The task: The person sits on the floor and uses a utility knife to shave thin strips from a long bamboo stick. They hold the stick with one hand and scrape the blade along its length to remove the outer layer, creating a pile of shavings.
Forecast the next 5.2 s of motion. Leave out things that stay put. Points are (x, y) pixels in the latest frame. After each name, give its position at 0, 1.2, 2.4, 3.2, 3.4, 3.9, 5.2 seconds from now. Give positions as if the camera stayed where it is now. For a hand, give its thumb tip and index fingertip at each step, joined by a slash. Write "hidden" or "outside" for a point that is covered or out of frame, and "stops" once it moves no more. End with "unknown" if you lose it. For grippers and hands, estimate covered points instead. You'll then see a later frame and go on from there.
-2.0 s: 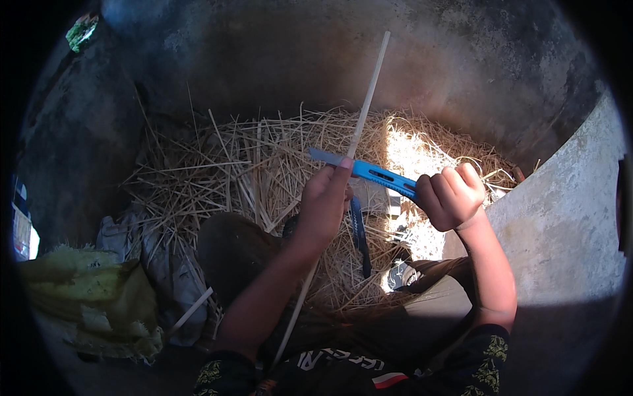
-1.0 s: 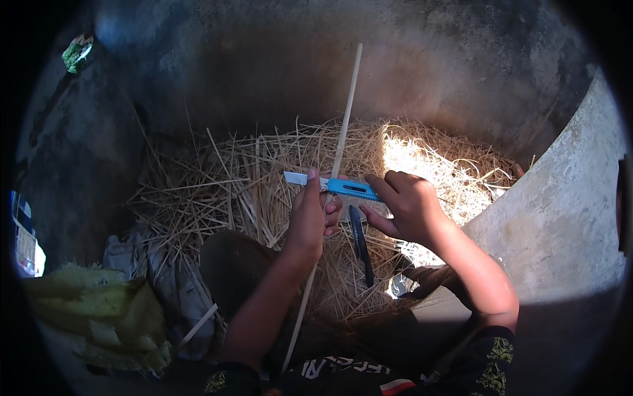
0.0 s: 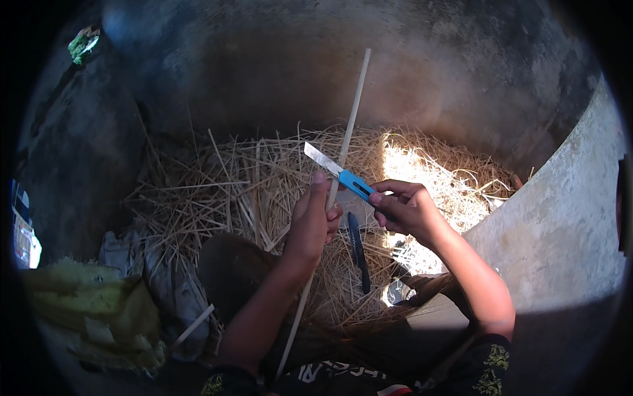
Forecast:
long bamboo stick: (330, 202) (322, 206) (332, 207) (331, 208) (331, 209) (331, 207) (360, 223)
blue utility knife: (357, 186) (375, 171) (374, 177) (381, 163) (397, 150) (396, 147) (420, 148)
left hand: (318, 174)/(341, 194) (322, 179)/(326, 187) (303, 173)/(325, 189) (305, 175)/(325, 189) (312, 177)/(328, 187) (329, 187)/(333, 189) (358, 213)/(364, 209)
right hand: (373, 196)/(367, 195) (385, 192)/(382, 191) (384, 179)/(388, 208) (391, 167)/(394, 198) (404, 152)/(396, 177) (403, 156)/(388, 159) (407, 155)/(398, 151)

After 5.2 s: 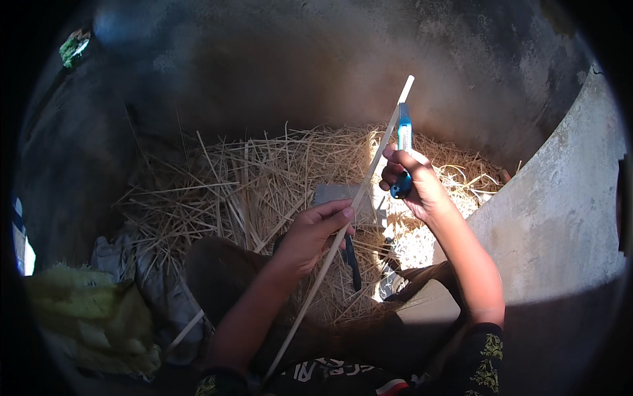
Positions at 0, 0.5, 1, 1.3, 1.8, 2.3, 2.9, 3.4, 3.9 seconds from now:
long bamboo stick: (347, 220) (372, 225) (361, 218) (337, 209) (313, 200) (304, 197) (327, 206) (337, 189) (324, 177)
blue utility knife: (405, 144) (436, 135) (465, 126) (404, 169) (351, 157) (335, 184) (381, 135) (379, 154) (342, 187)
left hand: (344, 210)/(351, 205) (341, 218)/(339, 217) (351, 236)/(349, 254) (337, 213)/(338, 230) (314, 206)/(317, 223) (305, 213)/(302, 226) (321, 243)/(312, 244) (323, 228)/(324, 246) (315, 221)/(320, 241)
right hand: (392, 151)/(383, 148) (422, 136)/(413, 136) (459, 130)/(451, 132) (393, 162)/(402, 162) (345, 165)/(353, 160) (327, 190)/(336, 183) (387, 136)/(387, 139) (375, 157)/(382, 159) (337, 175)/(342, 171)

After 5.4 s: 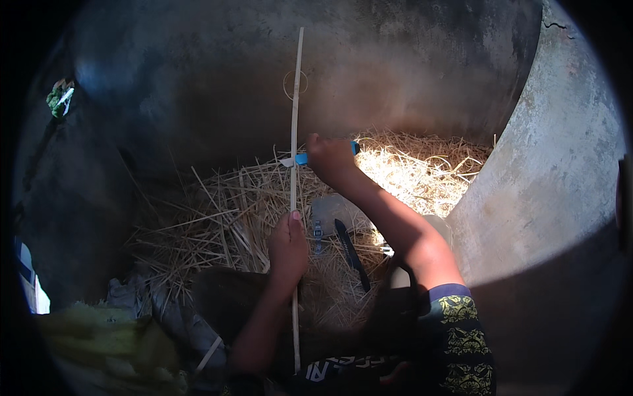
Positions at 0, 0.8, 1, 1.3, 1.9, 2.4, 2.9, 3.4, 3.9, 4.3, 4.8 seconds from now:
long bamboo stick: (294, 193) (250, 194) (253, 210) (245, 197) (295, 188) (318, 190) (336, 206) (302, 210) (338, 224) (322, 201) (314, 209)
blue utility knife: (316, 155) (324, 192) (318, 200) (322, 193) (359, 163) (341, 158) (363, 145) (328, 191) (381, 134) (358, 152) (335, 189)
left hand: (301, 215)/(306, 232) (250, 210)/(260, 222) (247, 216)/(261, 222) (247, 211)/(258, 219) (293, 196)/(308, 207) (318, 194)/(323, 209) (335, 224)/(331, 234) (308, 222)/(307, 237) (333, 245)/(326, 258) (311, 236)/(315, 256) (312, 235)/(317, 255)
right hand: (321, 146)/(323, 142) (314, 177)/(322, 186) (310, 184)/(315, 191) (312, 183)/(308, 184) (342, 159)/(338, 163) (326, 160)/(337, 156) (360, 147)/(362, 150) (326, 187)/(331, 185) (381, 137)/(383, 138) (350, 155)/(356, 153) (334, 176)/(338, 176)

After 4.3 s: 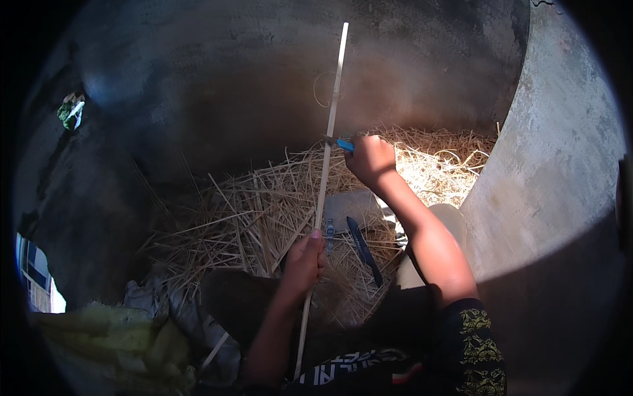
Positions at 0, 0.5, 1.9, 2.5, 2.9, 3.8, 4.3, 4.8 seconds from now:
long bamboo stick: (321, 198) (314, 206) (351, 204) (331, 212) (308, 214) (363, 209) (301, 212) (298, 210)
blue utility knife: (356, 149) (335, 186) (415, 123) (358, 159) (330, 199) (397, 124) (324, 197) (319, 186)
left hand: (313, 232)/(317, 252) (313, 231)/(319, 250) (342, 243)/(346, 263) (321, 233)/(328, 249) (301, 229)/(310, 244) (351, 253)/(352, 269) (299, 231)/(307, 250) (304, 235)/(313, 253)
right hand: (349, 153)/(355, 151) (334, 174)/(337, 173) (402, 108)/(400, 115) (355, 164)/(363, 158) (320, 203)/(327, 197) (387, 129)/(392, 133) (322, 197)/(328, 194) (321, 176)/(325, 175)

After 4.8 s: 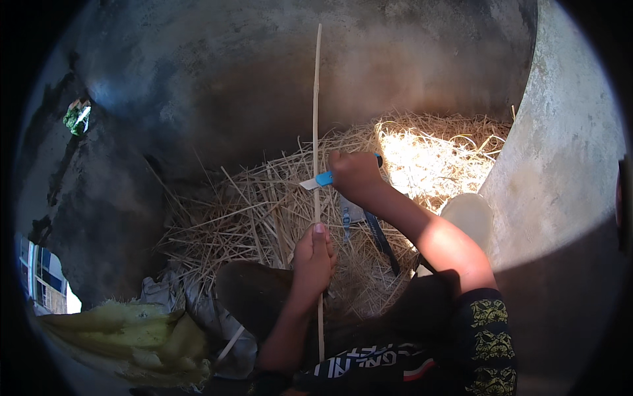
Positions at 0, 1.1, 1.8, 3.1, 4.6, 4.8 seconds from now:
long bamboo stick: (316, 198) (341, 194) (363, 193) (353, 188) (339, 185) (328, 192)
blue utility knife: (338, 173) (366, 130) (389, 125) (382, 115) (364, 158) (357, 164)
left hand: (323, 224)/(332, 243) (343, 234)/(346, 252) (355, 233)/(361, 246) (346, 237)/(353, 251) (336, 227)/(344, 233) (327, 222)/(319, 212)
right hand: (340, 163)/(344, 162) (366, 130)/(368, 135) (388, 129)/(392, 130) (379, 117)/(385, 121) (357, 165)/(366, 158) (349, 171)/(360, 162)

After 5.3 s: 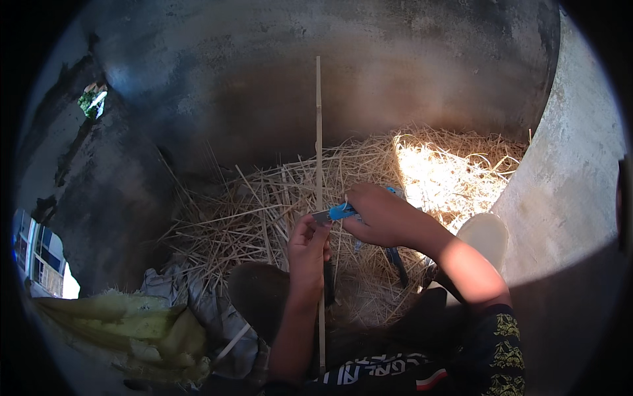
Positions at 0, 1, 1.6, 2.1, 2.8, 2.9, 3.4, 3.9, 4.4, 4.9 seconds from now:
long bamboo stick: (319, 208) (319, 208) (314, 206) (318, 206) (308, 207) (309, 207) (310, 211) (319, 204) (336, 199) (365, 210)
blue utility knife: (351, 208) (343, 221) (342, 222) (348, 226) (345, 224) (346, 224) (345, 214) (361, 189) (362, 207) (412, 124)
left hand: (324, 221)/(321, 217) (319, 221)/(322, 227) (313, 220)/(316, 229) (320, 221)/(322, 229) (310, 220)/(314, 227) (310, 220)/(315, 226) (298, 220)/(312, 223) (313, 222)/(315, 217) (338, 229)/(340, 238) (360, 241)/(356, 246)
right hand: (350, 222)/(357, 208) (346, 224)/(342, 215) (342, 224)/(344, 212) (336, 212)/(339, 208) (383, 164)/(384, 159) (373, 178)/(374, 171) (340, 215)/(340, 224) (354, 184)/(358, 184) (354, 207)/(368, 206) (412, 128)/(417, 131)

